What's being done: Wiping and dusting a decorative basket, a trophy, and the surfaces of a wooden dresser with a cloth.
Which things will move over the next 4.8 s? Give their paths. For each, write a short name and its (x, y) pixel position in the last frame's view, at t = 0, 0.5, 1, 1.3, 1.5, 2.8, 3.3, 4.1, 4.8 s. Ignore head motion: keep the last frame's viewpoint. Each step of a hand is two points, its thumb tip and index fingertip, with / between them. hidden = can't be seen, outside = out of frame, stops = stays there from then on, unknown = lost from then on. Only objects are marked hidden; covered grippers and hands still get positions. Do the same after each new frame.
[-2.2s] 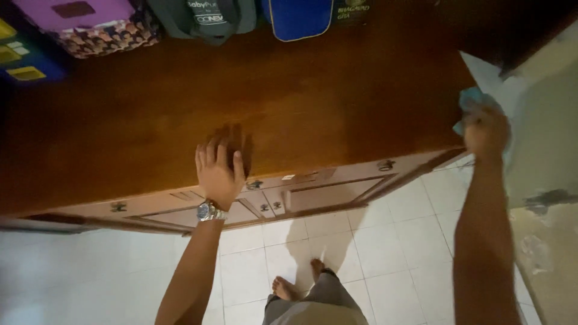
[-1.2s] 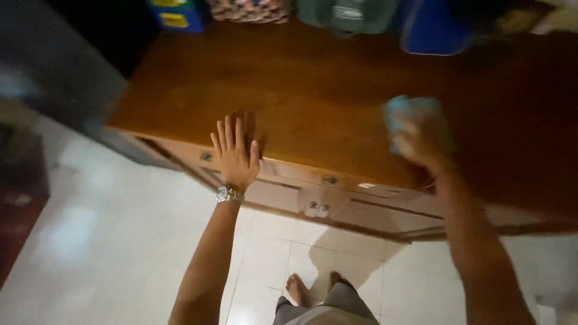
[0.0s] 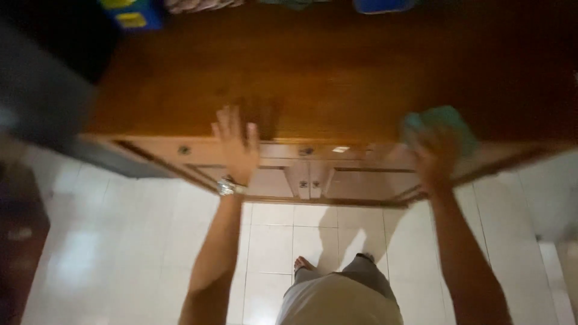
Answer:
light blue cloth: (441, 128) (555, 116) (561, 63) outside outside (483, 126) (313, 113) (126, 108) (97, 90)
left hand: (254, 127)/(239, 109) (526, 139)/(526, 109) outside outside outside (368, 200)/(346, 177) (262, 175)/(238, 164) (132, 188)/(116, 190) (94, 147)/(81, 142)
right hand: (413, 139)/(410, 133) (517, 139)/(522, 118) (564, 52)/(562, 37) outside outside (446, 138)/(441, 120) (280, 128)/(266, 115) (82, 131)/(82, 118) (79, 113)/(70, 98)

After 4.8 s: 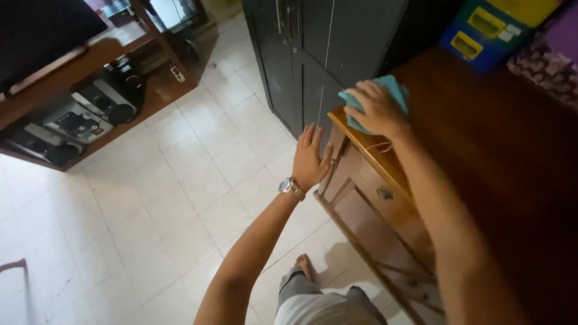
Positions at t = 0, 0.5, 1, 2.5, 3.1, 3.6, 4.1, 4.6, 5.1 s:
light blue cloth: (377, 101) (372, 141) (353, 152) (365, 177) (466, 280) outside outside (492, 322) (481, 322)
left hand: (330, 144)/(322, 128) (326, 128)/(327, 129) (312, 161)/(316, 158) (319, 186)/(323, 184) (394, 239)/(399, 234) (443, 302)/(447, 296) outside (408, 275)/(414, 281) (399, 270)/(405, 274)
right hand: (345, 106)/(350, 87) (348, 143)/(341, 118) (348, 163)/(338, 151) (347, 172)/(349, 163) (450, 278)/(451, 263) outside outside (467, 303)/(485, 296) (462, 318)/(464, 319)

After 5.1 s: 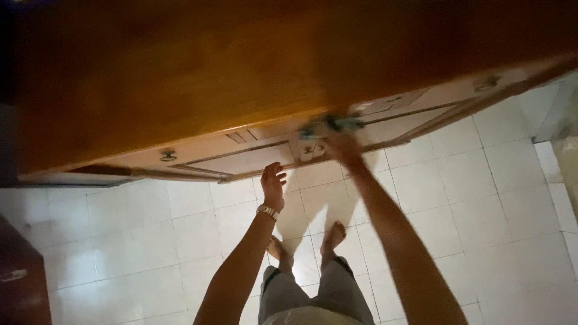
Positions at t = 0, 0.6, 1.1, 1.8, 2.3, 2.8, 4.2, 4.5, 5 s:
light blue cloth: (331, 125) (446, 106) (500, 88) (543, 67) outside (452, 101) (442, 143) outside outside
left hand: (271, 166)/(279, 162) (357, 137)/(363, 135) (389, 123)/(396, 119) (458, 127)/(467, 123) (447, 128)/(450, 124) (403, 134)/(408, 129) (394, 131)/(401, 131) (432, 122)/(437, 120) (442, 119)/(447, 119)
right hand: (323, 138)/(324, 138) (446, 113)/(446, 102) (466, 73)/(496, 71) (521, 71)/(543, 50) outside (447, 104)/(440, 99) (471, 127)/(467, 124) outside outside/(565, 55)

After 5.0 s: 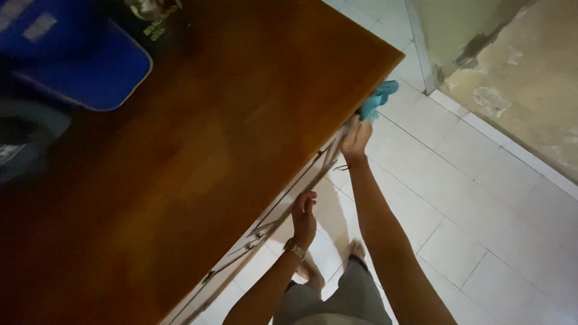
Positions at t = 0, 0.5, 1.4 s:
light blue cloth: (377, 99) (359, 142) (378, 96)
left hand: (309, 200)/(314, 197) (350, 161)/(352, 154) (340, 242)/(344, 235)
right hand: (358, 117)/(349, 116) (375, 133)/(371, 130) (369, 83)/(369, 81)

